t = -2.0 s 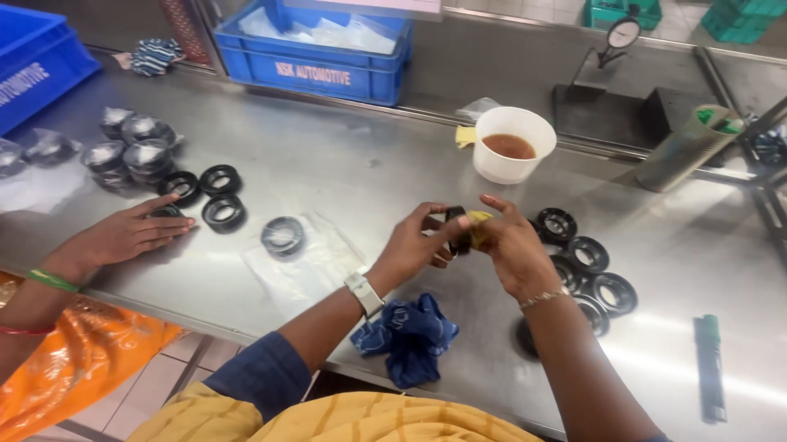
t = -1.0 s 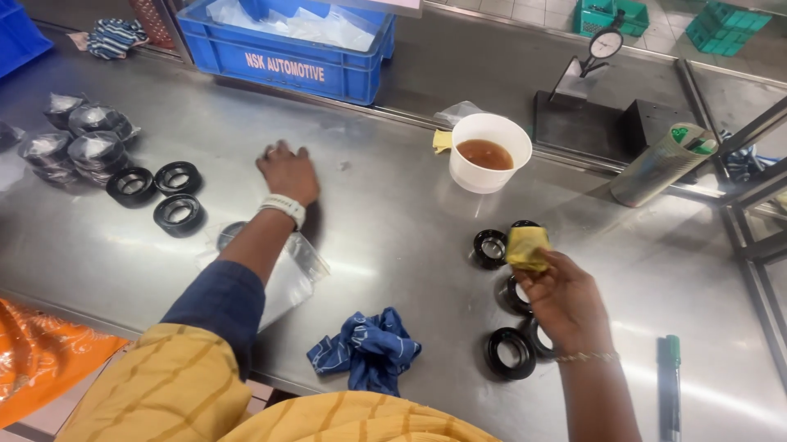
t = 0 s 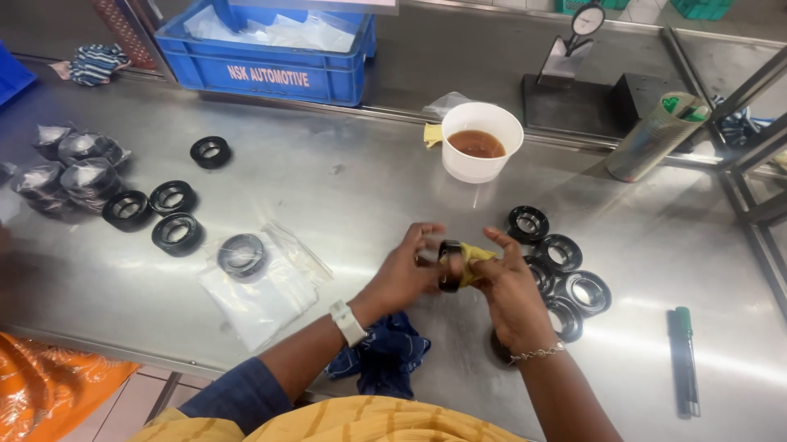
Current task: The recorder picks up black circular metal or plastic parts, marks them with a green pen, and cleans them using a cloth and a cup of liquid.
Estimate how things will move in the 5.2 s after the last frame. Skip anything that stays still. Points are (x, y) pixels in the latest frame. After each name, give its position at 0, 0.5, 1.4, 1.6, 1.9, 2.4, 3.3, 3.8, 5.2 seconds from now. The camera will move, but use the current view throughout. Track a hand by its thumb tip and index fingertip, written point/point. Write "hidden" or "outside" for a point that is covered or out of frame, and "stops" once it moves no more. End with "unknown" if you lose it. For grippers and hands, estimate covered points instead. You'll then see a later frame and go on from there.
yellow wiping cloth: (475, 263) (470, 263) (530, 278) (535, 275) (505, 267) (478, 264) (577, 268) (506, 278) (485, 263)
black ring part: (450, 265) (441, 263) (170, 142) stops
black ring part: (528, 223) (528, 223) (523, 227) (479, 236) (468, 249) (459, 273) (269, 150) stops
black ring part: (536, 276) (536, 276) (536, 276) (536, 276) (536, 276) (536, 276) (518, 285) (486, 259) (290, 171)
black ring part: (559, 253) (559, 253) (559, 253) (559, 253) (559, 253) (559, 253) (559, 253) (559, 253) (437, 237)
left hand: (456, 263)/(443, 240) (470, 310)/(461, 224) (510, 259)/(513, 226) (486, 259)/(473, 235) (474, 270)/(462, 234) (475, 286)/(464, 248) (492, 311)/(517, 286) (485, 286)/(480, 227) (450, 262)/(448, 220)
right hand: (478, 260)/(484, 232) (476, 256)/(476, 230) (551, 281)/(539, 255) (552, 276)/(543, 253) (518, 270)/(523, 248) (486, 271)/(484, 246) (599, 275)/(596, 250) (518, 282)/(533, 253) (503, 261)/(494, 236)

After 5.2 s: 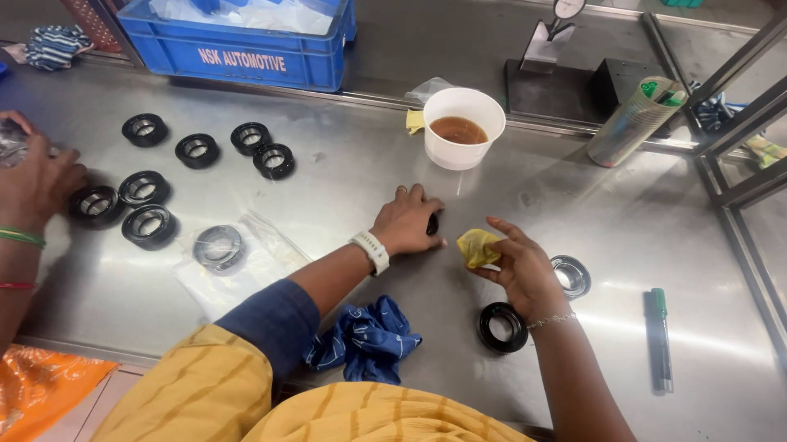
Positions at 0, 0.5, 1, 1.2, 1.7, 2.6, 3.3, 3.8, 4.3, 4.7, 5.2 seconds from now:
yellow wiping cloth: (477, 247) (485, 241) (466, 238) (514, 255) (476, 264) (479, 248) (542, 244) (637, 270) (683, 326) (694, 325) (633, 304)
blue patterned cloth: (368, 340) (368, 340) (368, 340) (368, 340) (368, 340) (368, 340) (368, 340) (475, 225) (686, 221) (573, 166) (439, 246)
black ring part: (429, 222) (467, 236) (441, 224) (367, 198) (286, 188) stops
black ring part: (568, 276) (568, 276) (568, 276) (568, 276) (437, 235) (462, 246) (328, 138) stops
left hand: (443, 247)/(440, 206) (473, 218)/(471, 218) (465, 227)/(459, 212) (386, 216)/(368, 183) (452, 265)/(456, 210) (479, 252)/(469, 222) (381, 227)/(379, 189) (473, 246)/(487, 217) (690, 250)/(711, 235) (573, 180)/(582, 161) (441, 266)/(453, 234)
right hand: (495, 244)/(485, 220) (495, 233)/(494, 213) (475, 234)/(472, 209) (522, 247)/(538, 235) (494, 258)/(482, 238) (489, 243)/(486, 218) (557, 262)/(548, 233) (663, 275)/(655, 240) (714, 323)/(698, 299) (723, 325)/(703, 299) (659, 314)/(647, 283)

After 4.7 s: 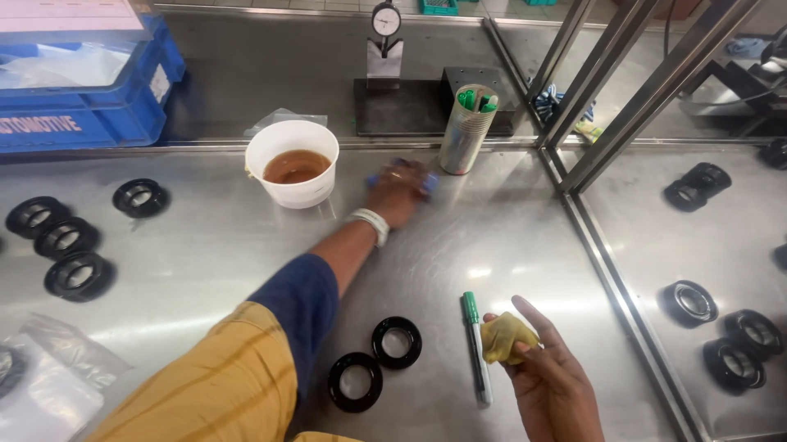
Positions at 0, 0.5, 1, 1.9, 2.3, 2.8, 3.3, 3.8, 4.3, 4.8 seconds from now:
yellow wiping cloth: (507, 338) (446, 334) (355, 310) (291, 319) (236, 312) (339, 326) (296, 327) (304, 300) (260, 305) (271, 309)
blue patterned cloth: (403, 183) (253, 306) (145, 433) stops
black ring part: (355, 382) (355, 382) (343, 391) (231, 348) (130, 359) (34, 283) outside stops
black ring part: (396, 343) (396, 343) (396, 343) (396, 343) (396, 343) (396, 343) (270, 289) (274, 308) (189, 331) (180, 297)
left hand: (418, 192)/(425, 172) (272, 323)/(283, 283) (360, 437)/(349, 344) (295, 348)/(303, 280) (252, 311)/(259, 283) (165, 270)/(140, 231) (287, 310)/(286, 267) (283, 295)/(293, 290) (223, 343)/(273, 293) (238, 293)/(220, 281)
right hand: (523, 337)/(517, 305) (469, 337)/(466, 300) (380, 295)/(377, 275) (309, 300)/(320, 271) (265, 301)/(276, 270) (372, 316)/(387, 303) (330, 313)/(338, 283) (319, 292)/(339, 266) (303, 301)/(316, 270) (305, 304)/(321, 255)

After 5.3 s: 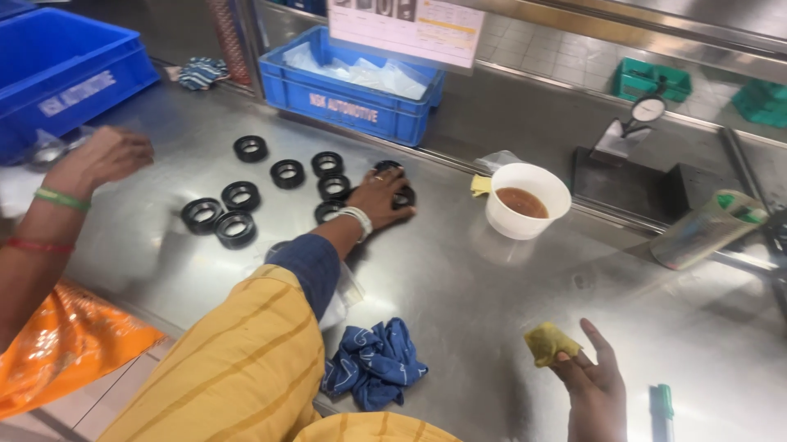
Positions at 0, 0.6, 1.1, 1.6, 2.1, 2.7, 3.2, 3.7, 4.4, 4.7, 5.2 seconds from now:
yellow wiping cloth: (548, 343) (559, 342) (603, 257) stops
blue patterned cloth: (374, 363) (374, 363) (391, 345) (521, 343) (492, 399) (495, 323) (528, 363) (515, 381) (518, 397) (519, 394) (522, 400)
black ring part: (401, 196) (344, 181) stops
black ring part: hidden hidden hidden hidden hidden hidden hidden outside outside (778, 428) (555, 352)
black ring part: hidden hidden hidden hidden hidden hidden hidden hidden hidden outside (603, 397)
left hand: (414, 213)/(405, 180) (392, 281)/(405, 258) (402, 343)/(407, 321) (532, 310)/(548, 324) (483, 295)/(494, 266) (470, 276)/(518, 293) (539, 353)/(553, 352) (544, 385)/(520, 375) (541, 413)/(522, 396) (540, 408)/(524, 391) (535, 428)/(529, 397)
right hand: (562, 355)/(586, 325) (585, 336)/(581, 318) (551, 277)/(533, 272) (562, 280)/(542, 275) (491, 380)/(487, 348) (494, 360)/(484, 336) (559, 312)/(543, 306) outside outside outside outside

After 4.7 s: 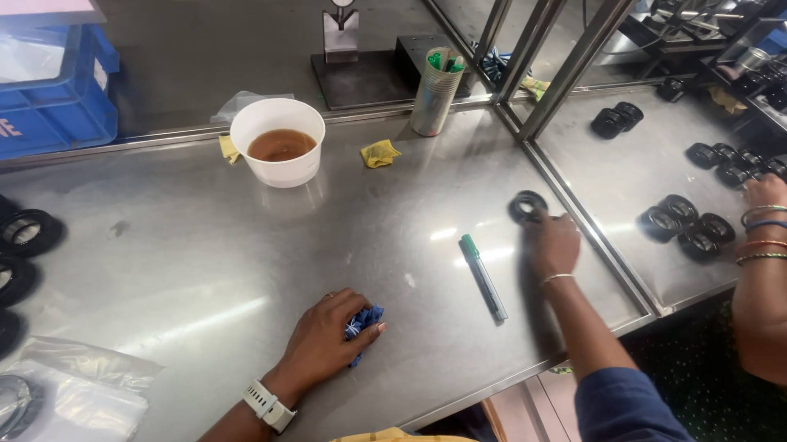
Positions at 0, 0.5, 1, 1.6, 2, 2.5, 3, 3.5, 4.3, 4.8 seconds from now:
black ring part: (528, 207) (374, 266) (348, 273) stops
black ring part: (545, 228) (417, 283) stops
black ring part: (659, 222) (659, 222) (650, 211) (529, 219) (396, 238) stops
black ring part: (679, 210) (679, 210) (679, 210) (538, 205) (455, 266) (455, 266) (455, 266) (455, 266) (464, 231) (395, 236)
black ring part: hidden hidden hidden (676, 199) (676, 199) (669, 213) (636, 217) (620, 229) (450, 264) (421, 273)
black ring part: hidden hidden hidden (713, 218) (713, 218) (693, 226) (677, 232) (649, 241) (474, 272) (398, 321)
left hand: (382, 326)/(366, 319) (387, 344)/(370, 323) (391, 342)/(373, 322) (390, 342)/(372, 324) (391, 335)/(373, 318) (384, 332)/(369, 319) (390, 328)/(375, 315) (383, 333)/(368, 318) (382, 333)/(366, 318) (377, 319)/(354, 312)
right hand: (527, 224)/(537, 209) (544, 203)/(543, 192) (645, 231)/(657, 218) (542, 232)/(543, 217) (537, 216)/(532, 201) (674, 198)/(699, 196) (636, 224)/(644, 206) (622, 250)/(625, 236) (461, 244)/(473, 240) (528, 182)/(525, 170)

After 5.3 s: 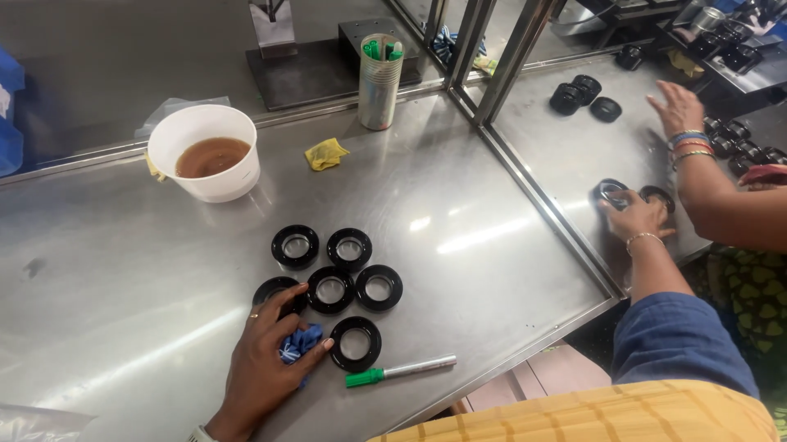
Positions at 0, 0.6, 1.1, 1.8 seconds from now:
blue patterned cloth: (299, 344) (298, 348) (294, 351) (229, 332)
black ring part: (279, 297) (279, 297) (279, 297) (184, 310)
black ring part: (611, 194) (587, 212) (433, 249) outside
left hand: (328, 343)/(302, 340) (325, 350)/(301, 344) (324, 358)/(299, 345) (246, 344)/(224, 333)
right hand: (599, 201)/(613, 196) (593, 208)/(606, 198) (464, 238)/(471, 226) (285, 300)/(289, 271)

